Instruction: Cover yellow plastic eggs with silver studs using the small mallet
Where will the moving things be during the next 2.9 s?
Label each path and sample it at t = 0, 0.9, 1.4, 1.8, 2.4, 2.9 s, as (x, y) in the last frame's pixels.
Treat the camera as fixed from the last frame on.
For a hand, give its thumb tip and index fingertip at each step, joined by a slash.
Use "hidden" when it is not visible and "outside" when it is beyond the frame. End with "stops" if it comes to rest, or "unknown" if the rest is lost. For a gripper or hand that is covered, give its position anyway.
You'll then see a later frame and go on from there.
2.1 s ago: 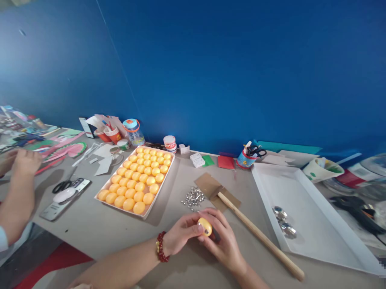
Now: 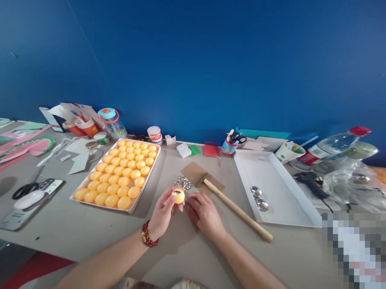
yellow plastic egg with silver studs: (179, 196) (182, 196) (185, 198) (186, 199) (190, 201) (190, 201)
left hand: (175, 193)/(183, 192) (180, 195)/(185, 188) (183, 197)/(186, 190) (186, 201)/(189, 193) (190, 205)/(191, 194) (191, 205)/(192, 195)
right hand: (191, 205)/(184, 202) (195, 205)/(194, 205) (198, 198)/(199, 201) (196, 200)/(200, 203) (199, 204)/(198, 206) (199, 203)/(198, 206)

